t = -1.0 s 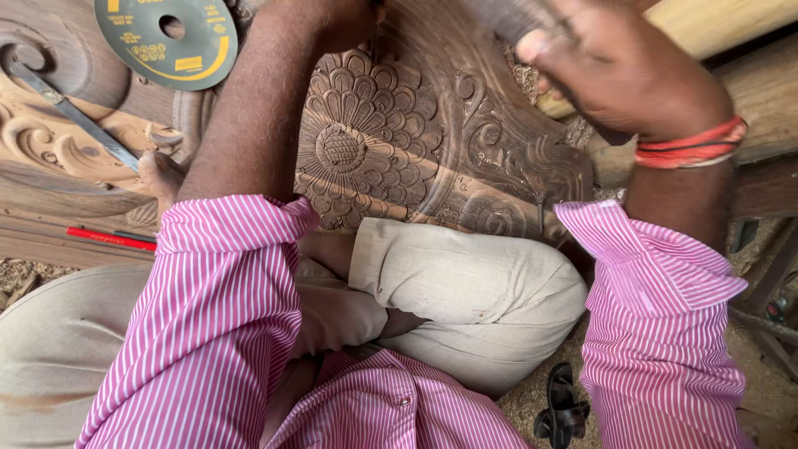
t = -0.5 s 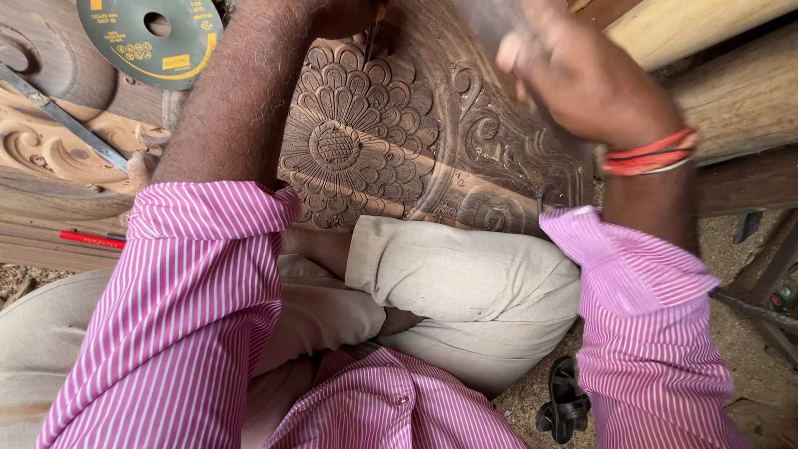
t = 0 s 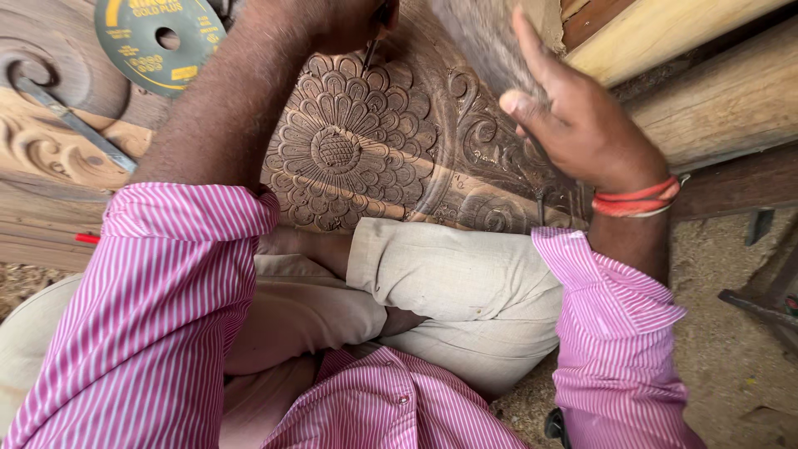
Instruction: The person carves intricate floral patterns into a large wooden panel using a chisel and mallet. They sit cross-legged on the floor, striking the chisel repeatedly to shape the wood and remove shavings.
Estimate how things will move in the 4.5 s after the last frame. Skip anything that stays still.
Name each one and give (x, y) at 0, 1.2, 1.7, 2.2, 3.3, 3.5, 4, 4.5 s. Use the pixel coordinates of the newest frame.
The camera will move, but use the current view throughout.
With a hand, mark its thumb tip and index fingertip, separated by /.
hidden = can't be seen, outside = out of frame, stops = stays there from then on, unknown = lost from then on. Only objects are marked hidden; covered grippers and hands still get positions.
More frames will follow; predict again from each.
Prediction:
thin metal chisel: hidden (401, 48) (418, 50) (421, 51) (422, 40) (421, 38) (417, 29) (419, 23)
dark wooden mallet stick: (494, 47) (487, 130) (512, 111) (513, 109) (507, 89) (531, 84) (518, 84) (541, 91)
right hand: (515, 91)/(538, 2) (467, 164)/(468, 157) (478, 158)/(487, 148) (481, 156)/(491, 140) (479, 142)/(521, 115) (493, 133)/(515, 113) (501, 126)/(514, 103) (511, 119)/(525, 96)

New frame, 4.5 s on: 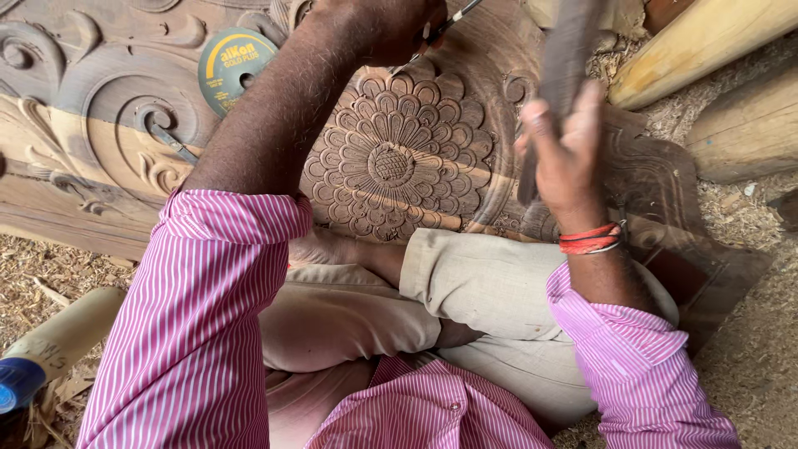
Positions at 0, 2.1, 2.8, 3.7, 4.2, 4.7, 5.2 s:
thin metal chisel: (439, 30) (395, 64) (397, 21) (287, 172) (276, 202) (235, 241) (73, 350)
dark wooden mallet stick: (561, 75) (555, 78) (506, 52) (464, 126) (444, 181) (427, 250) (400, 261)
left hand: (420, 40)/(433, 34) (385, 27)/(385, 33) (390, 33)/(392, 19) (290, 170)/(286, 161) (284, 201)/(282, 191) (229, 236)/(242, 227) (49, 359)/(50, 326)
right hand: (526, 108)/(548, 82) (497, 59)/outside (493, 69)/outside (492, 190)/(506, 151) (473, 247)/(485, 216) (445, 317)/(475, 295) (434, 323)/(462, 298)

